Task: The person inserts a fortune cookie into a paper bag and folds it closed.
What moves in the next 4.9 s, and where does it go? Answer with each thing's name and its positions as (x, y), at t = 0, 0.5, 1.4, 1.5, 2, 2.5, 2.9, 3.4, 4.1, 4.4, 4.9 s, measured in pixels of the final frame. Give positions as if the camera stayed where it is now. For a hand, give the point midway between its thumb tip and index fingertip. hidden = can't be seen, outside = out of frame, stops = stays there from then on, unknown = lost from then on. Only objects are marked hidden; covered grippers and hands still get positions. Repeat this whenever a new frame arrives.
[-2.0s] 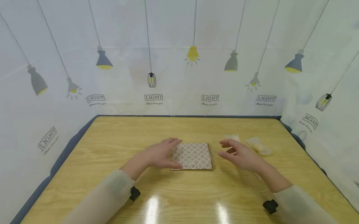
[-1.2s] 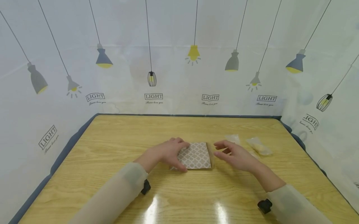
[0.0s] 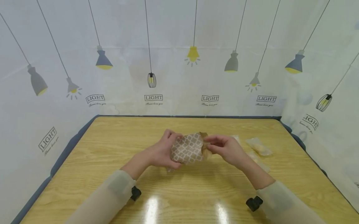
right hand: (205, 142) (204, 141) (200, 138) (199, 140) (204, 138) (204, 137) (205, 136) (205, 141) (207, 138) (209, 139) (240, 144)

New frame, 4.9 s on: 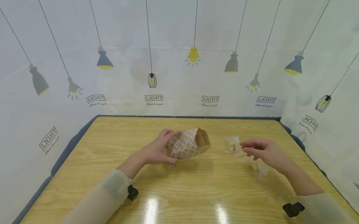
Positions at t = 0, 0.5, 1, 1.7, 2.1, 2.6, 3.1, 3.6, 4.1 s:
wrapped fortune cookie: (255, 164) (255, 164) (252, 165) (247, 160) (236, 152) (222, 146) (210, 142) (207, 140) (203, 142)
right hand: (240, 144) (255, 159) (250, 161) (245, 155) (237, 148) (225, 139) (214, 136) (211, 134) (209, 137)

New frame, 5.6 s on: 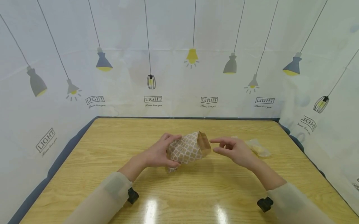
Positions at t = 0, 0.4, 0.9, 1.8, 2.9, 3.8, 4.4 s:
wrapped fortune cookie: (259, 147) (259, 147) (259, 147) (259, 150) (234, 150) (210, 145) (206, 144)
right hand: (211, 144) (239, 142) (255, 142) (252, 147) (233, 144) (210, 140) (209, 140)

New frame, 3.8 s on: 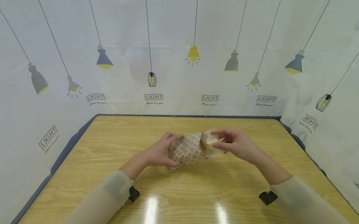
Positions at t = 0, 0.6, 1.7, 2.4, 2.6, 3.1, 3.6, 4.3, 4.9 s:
wrapped fortune cookie: (211, 143) (207, 142) (204, 145) hidden hidden hidden hidden hidden hidden
right hand: (211, 138) (209, 138) (207, 144) (204, 145) (209, 143) (232, 140) (232, 139) (229, 144) (230, 143)

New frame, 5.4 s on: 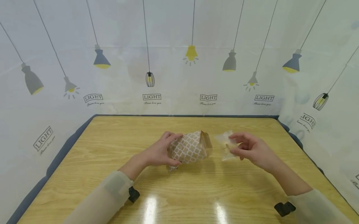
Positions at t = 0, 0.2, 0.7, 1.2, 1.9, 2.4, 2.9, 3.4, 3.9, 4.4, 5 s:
patterned brown paper bag: (188, 148) (188, 148) (189, 149) (190, 149) (191, 149) (190, 149) (191, 150) (190, 150) (187, 140) (193, 139) (194, 142)
wrapped fortune cookie: (228, 146) (223, 147) (213, 147) (210, 147) (208, 147) (204, 149) (204, 144) hidden hidden hidden hidden
left hand: (183, 147) (182, 147) (183, 149) (183, 149) (184, 148) (184, 148) (184, 148) (184, 148) (181, 141) (187, 142) (184, 136)
right hand: (228, 142) (224, 142) (216, 140) (213, 141) (210, 141) (209, 142) (207, 144) (204, 144) (207, 136) (201, 136) (200, 139)

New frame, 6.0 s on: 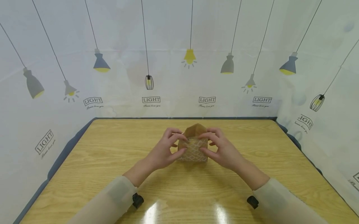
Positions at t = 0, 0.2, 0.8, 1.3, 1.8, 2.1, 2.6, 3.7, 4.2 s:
patterned brown paper bag: (193, 144) (193, 144) (192, 144) (192, 145) (192, 150) (193, 149) (193, 152) stops
left hand: (187, 144) (187, 144) (187, 136) (185, 132) (188, 136) (190, 137) (188, 137) (184, 138) (189, 135)
right hand: (199, 142) (198, 141) (203, 134) (199, 135) (198, 139) (198, 139) (200, 140) (204, 141) (199, 139)

